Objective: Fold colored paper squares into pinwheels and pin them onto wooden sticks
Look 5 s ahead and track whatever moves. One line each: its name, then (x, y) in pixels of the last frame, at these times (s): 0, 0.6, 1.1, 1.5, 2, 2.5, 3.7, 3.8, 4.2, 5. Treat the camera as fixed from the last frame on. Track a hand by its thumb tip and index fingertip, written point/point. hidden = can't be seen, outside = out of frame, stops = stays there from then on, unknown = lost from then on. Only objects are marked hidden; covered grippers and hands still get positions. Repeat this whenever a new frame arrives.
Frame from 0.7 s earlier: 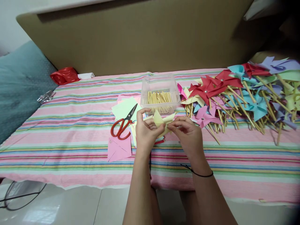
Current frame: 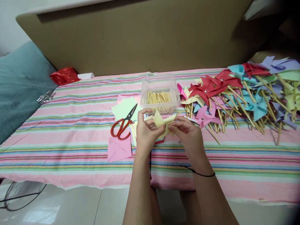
yellow paper pinwheel: (164, 122) (164, 123) (165, 125) (165, 126) (166, 127) (166, 126) (155, 123) (148, 120) (122, 119) (116, 124)
left hand: (167, 125)/(152, 114) (167, 126)/(153, 115) (168, 127)/(154, 114) (167, 128)/(155, 115) (168, 128)/(155, 115) (168, 127)/(155, 116) (159, 124)/(145, 117) (151, 120)/(139, 117) (122, 119)/(116, 118) (116, 122)/(113, 114)
right hand: (169, 126)/(169, 125) (168, 126)/(182, 121) (169, 126)/(183, 117) (168, 127)/(184, 116) (168, 127)/(184, 116) (168, 126)/(183, 111) (171, 125)/(175, 114) (173, 121)/(176, 112) unknown

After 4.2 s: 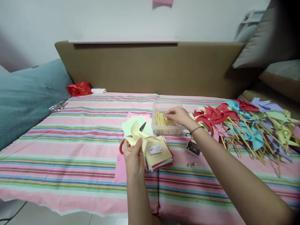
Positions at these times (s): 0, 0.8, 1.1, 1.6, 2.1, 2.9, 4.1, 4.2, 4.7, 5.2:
yellow paper pinwheel: (140, 137) (137, 142) (147, 142) (168, 145) (175, 152) (174, 154) (175, 156) (175, 156) (176, 155) (181, 160)
wooden stick: hidden hidden (175, 119) (181, 146) (181, 147) (179, 151) (181, 152) (182, 152) (183, 152) (185, 155)
left hand: (142, 138)/(133, 136) (139, 141)/(133, 132) (148, 140)/(139, 133) (170, 144)/(158, 132) (174, 148)/(162, 132) (173, 147)/(159, 132) (174, 149)/(159, 135) (174, 149)/(159, 135) (178, 150)/(162, 136) (177, 149)/(164, 135)

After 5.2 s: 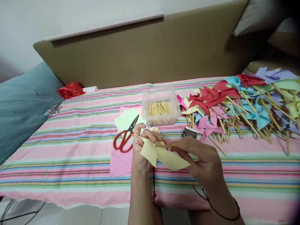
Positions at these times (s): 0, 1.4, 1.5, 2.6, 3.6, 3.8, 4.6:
yellow paper pinwheel: (160, 154) (157, 150) (158, 148) (159, 127) (151, 122) (152, 119) (171, 99)
wooden stick: (169, 147) (165, 145) (165, 145) (171, 142) (163, 140) (164, 139) (179, 123)
left hand: (153, 142)/(144, 127) (152, 139)/(140, 127) (154, 139)/(140, 125) (161, 127)/(147, 126) (144, 128)/(136, 129) (156, 129)/(146, 128) (150, 124)/(146, 124)
right hand: (176, 148)/(167, 146) (171, 149)/(163, 146) (172, 149)/(163, 145) (171, 139)/(167, 139) (170, 148)/(166, 149) (170, 146)/(166, 146) (182, 133)/(178, 132)

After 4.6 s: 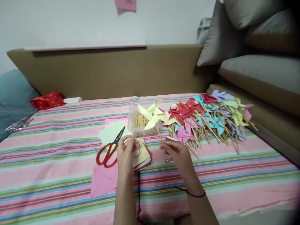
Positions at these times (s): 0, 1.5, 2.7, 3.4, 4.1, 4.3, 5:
yellow paper pinwheel: (153, 114) (205, 99) (202, 103) stops
wooden stick: (160, 134) (215, 116) (205, 118) stops
yellow paper square with diagonal cuts: (140, 155) (140, 155) (135, 157) (136, 154) (157, 145) (157, 143) (149, 157)
small white labeled box: (136, 152) (136, 152) (127, 153) (120, 154) (135, 154) (133, 155) hidden
left hand: (135, 136)/(131, 137) (128, 140)/(126, 141) (132, 155)/(129, 153) (124, 153)/(121, 152) (137, 159)/(135, 152) (138, 151)/(134, 149) (140, 144)/(150, 146)
right hand: (163, 143)/(160, 143) (215, 120)/(213, 121) (146, 156)/(143, 153) (146, 153)/(150, 156) (164, 143)/(164, 141) (164, 144)/(163, 140) (164, 149)/(163, 155)

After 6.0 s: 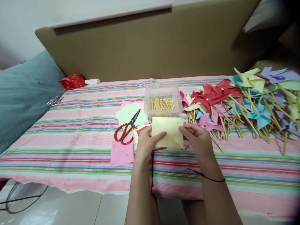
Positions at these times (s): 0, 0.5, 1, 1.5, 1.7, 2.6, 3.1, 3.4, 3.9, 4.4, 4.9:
yellow paper square with diagonal cuts: (167, 132) (163, 129) (165, 130) (166, 131) (167, 131) (164, 129) (164, 130) (164, 130) (164, 140) (169, 147) (169, 147)
left hand: (168, 132)/(165, 127) (163, 129)/(159, 125) (165, 130)/(161, 125) (167, 131)/(164, 127) (169, 133)/(165, 128) (166, 130)/(159, 123) (167, 130)/(159, 123) (166, 130)/(158, 123) (159, 126)/(153, 123) (166, 131)/(163, 127) (170, 141)/(166, 130)
right hand: (179, 127)/(180, 130) (178, 133)/(176, 129) (178, 130)/(174, 130) (172, 131)/(173, 132) (170, 130)/(172, 131) (168, 130)/(180, 121) (168, 130)/(180, 120) (168, 131)/(179, 120) (168, 137)/(175, 124) (170, 143)/(174, 129) (171, 143)/(175, 129)

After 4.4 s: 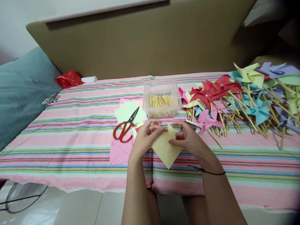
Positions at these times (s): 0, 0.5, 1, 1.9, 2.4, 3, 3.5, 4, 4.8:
yellow paper square with diagonal cuts: (168, 144) (168, 144) (170, 144) (168, 145) (167, 144) (169, 133) (167, 131) stops
left hand: (165, 128)/(162, 124) (169, 138)/(165, 127) (170, 138)/(167, 128) (170, 138)/(163, 128) (169, 137)/(162, 127) (161, 122)/(153, 118) (168, 127)/(156, 118) stops
right hand: (169, 141)/(173, 126) (170, 140)/(174, 126) (171, 139)/(176, 126) (168, 140)/(173, 126) (168, 138)/(173, 123) (172, 129)/(180, 119) (169, 129)/(179, 118) stops

